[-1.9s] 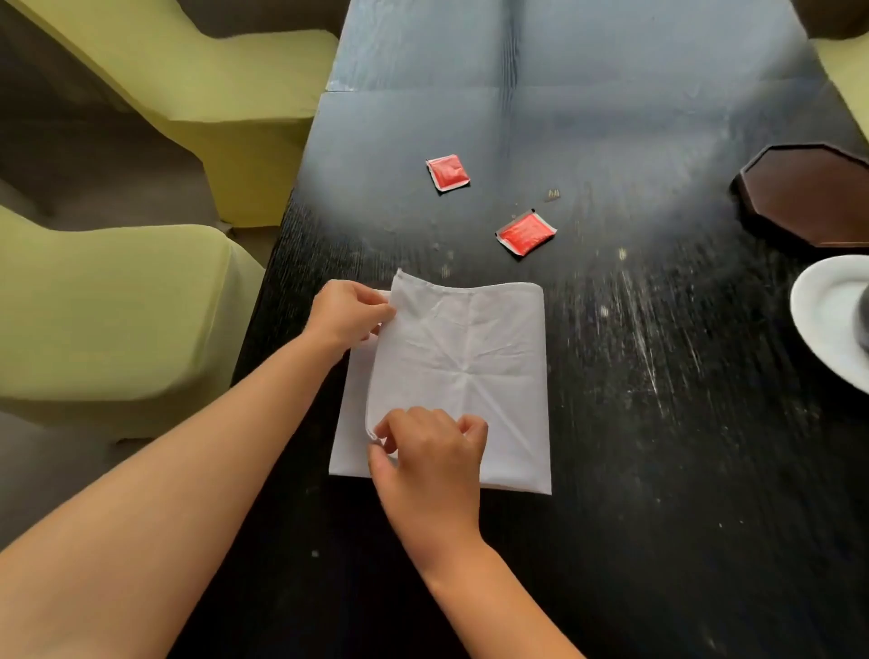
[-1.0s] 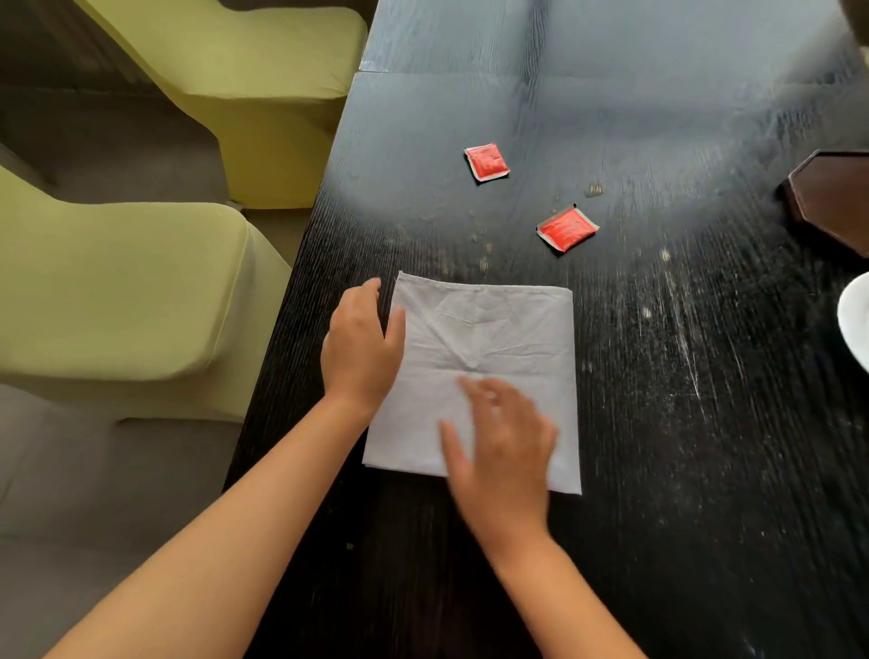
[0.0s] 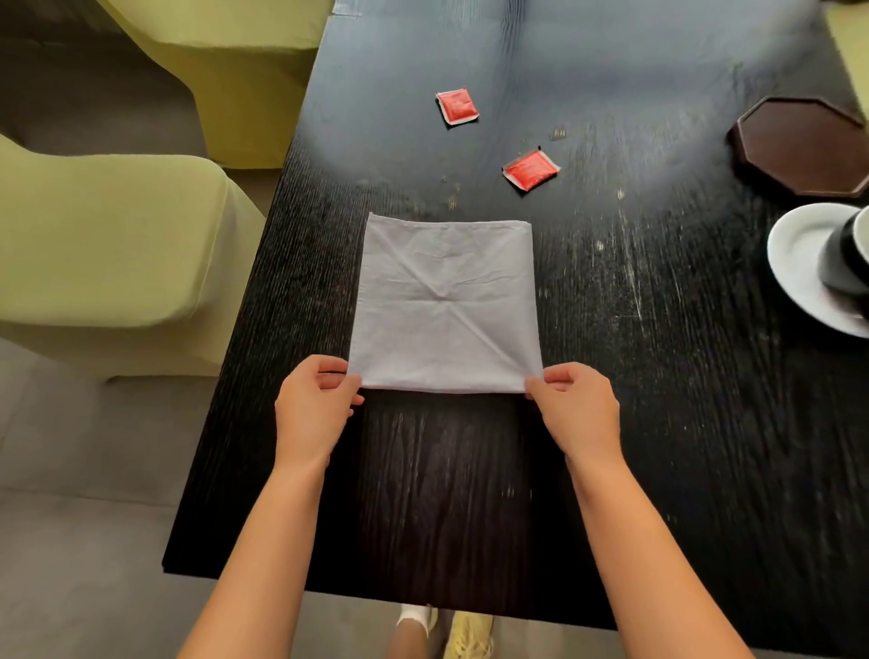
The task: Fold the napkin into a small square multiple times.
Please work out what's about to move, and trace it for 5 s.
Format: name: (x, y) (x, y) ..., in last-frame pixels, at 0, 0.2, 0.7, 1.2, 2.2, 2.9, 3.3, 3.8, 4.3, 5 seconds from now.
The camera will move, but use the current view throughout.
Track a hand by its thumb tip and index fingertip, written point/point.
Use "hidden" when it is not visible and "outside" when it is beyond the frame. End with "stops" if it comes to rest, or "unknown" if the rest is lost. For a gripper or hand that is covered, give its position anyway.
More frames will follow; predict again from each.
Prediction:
white cloth napkin: (445, 304) (477, 340) (517, 421) (517, 421) (517, 421) (517, 421) (518, 418) (530, 398) (543, 428) (529, 428)
left hand: (355, 377)/(354, 366) (390, 419)/(387, 405) (464, 470)/(430, 409) (495, 461)/(488, 400) (497, 464)/(469, 391) (463, 341)/(460, 296) (443, 330)/(453, 305) (454, 294)/(455, 292) (442, 420)/(453, 414) (430, 469)/(437, 466)
right hand: (528, 376)/(532, 378) (568, 420)/(568, 417) (605, 498)/(636, 445) (547, 467)/(569, 408) (556, 364)/(552, 305) (568, 355)/(573, 301) (599, 331)/(590, 316) (624, 300)/(608, 299) (652, 421)/(641, 424) (632, 483)/(631, 485)

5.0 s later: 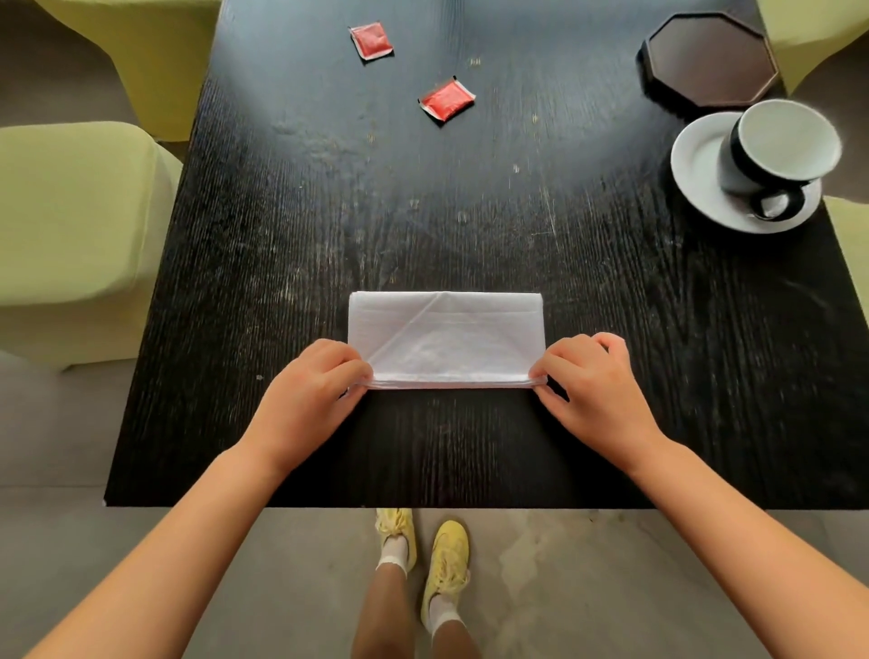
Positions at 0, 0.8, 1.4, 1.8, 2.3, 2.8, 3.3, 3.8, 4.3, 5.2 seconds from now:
white cloth napkin: (447, 340) (446, 338) (461, 338) (446, 337) (433, 332) (385, 333) (376, 339) (387, 342) (387, 341) (373, 284)
left hand: (358, 388)/(363, 383) (434, 328)/(418, 277) (419, 323)/(375, 267) (486, 358)/(458, 299) (416, 295)/(458, 298) (349, 330)/(367, 335) (330, 328)/(339, 350) (379, 344)/(367, 298) (373, 356)/(374, 318) (341, 295)/(311, 273)
right hand: (547, 383)/(545, 383) (459, 324)/(478, 274) (524, 318)/(559, 279) (534, 319)/(534, 314) (495, 304)/(476, 290) (402, 331)/(391, 300) (389, 336)/(389, 281) (397, 338)/(416, 285) (397, 338)/(413, 282) (422, 272)/(415, 253)

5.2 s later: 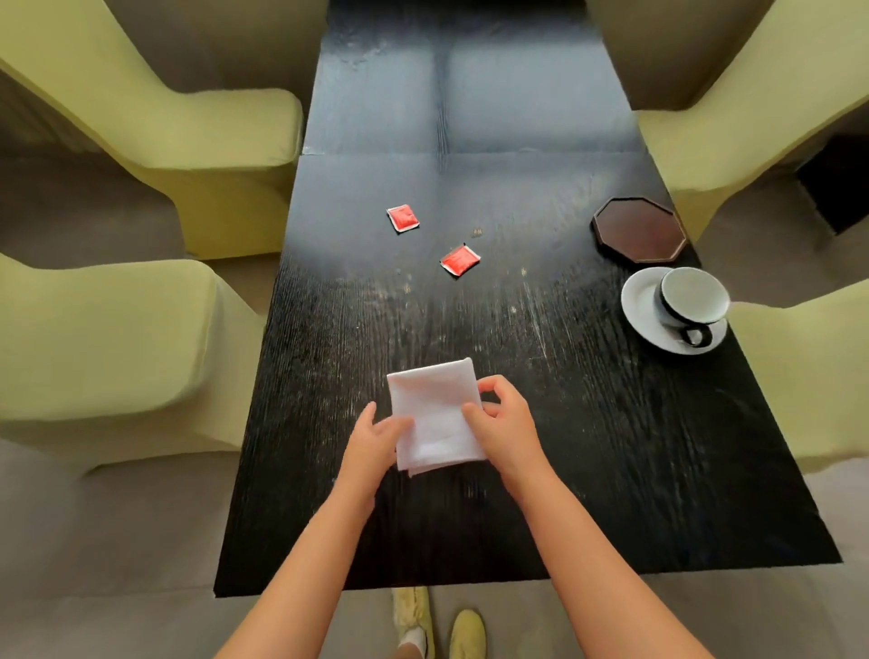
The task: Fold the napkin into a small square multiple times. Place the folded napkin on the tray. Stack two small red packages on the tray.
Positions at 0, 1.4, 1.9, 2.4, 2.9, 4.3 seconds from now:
white cloth napkin: (436, 416) (728, 227) (641, 219) (635, 211) stops
left hand: (409, 421)/(379, 400) (690, 221)/(694, 216) (612, 216)/(613, 214) (611, 203)/(613, 207) (622, 221)/(614, 193) (459, 198)/(436, 190)
right hand: (470, 409)/(466, 398) (756, 228)/(763, 211) (667, 215)/(664, 209) (660, 207)/(655, 205) (645, 216)/(646, 192) (507, 210)/(502, 191)

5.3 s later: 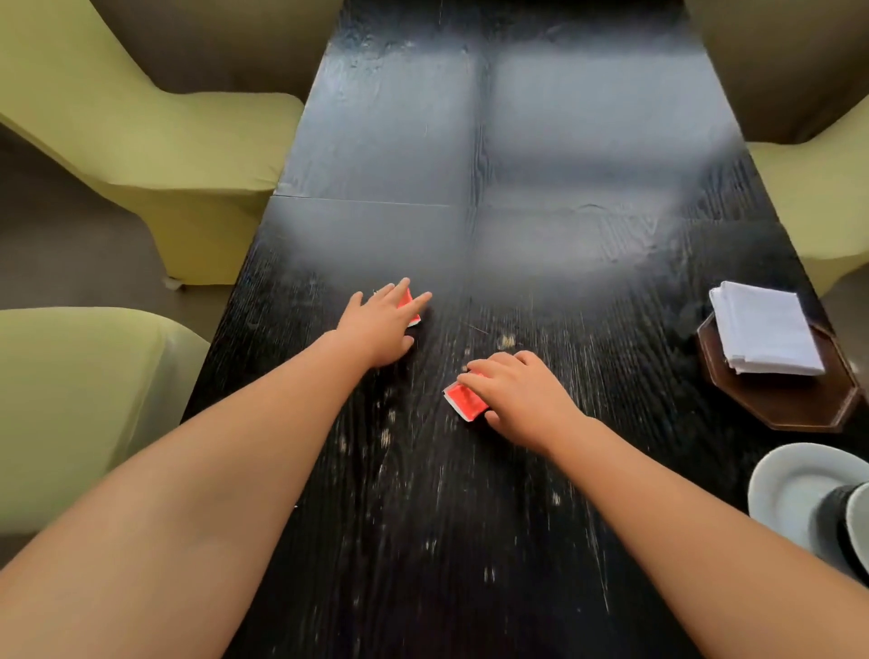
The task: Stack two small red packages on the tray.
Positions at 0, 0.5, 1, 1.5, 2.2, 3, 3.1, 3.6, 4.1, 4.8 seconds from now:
small red packet: (409, 307) (393, 353) (367, 409) (392, 453) (457, 564) hidden hidden hidden hidden hidden
small red packet: (468, 398) (469, 411) (471, 417) (429, 424) (448, 535) outside outside outside outside (792, 398)
left hand: (409, 334)/(426, 287) (385, 346)/(391, 330) (357, 406)/(367, 401) (385, 421)/(425, 419) (462, 499)/(472, 479) outside outside outside (868, 398)/outside (767, 387)/(767, 390)
right hand: (487, 402)/(458, 373) (475, 412)/(463, 392) (481, 430)/(478, 432) (434, 430)/(409, 457) (465, 539)/(432, 545) outside outside outside outside (830, 389)/(819, 400)

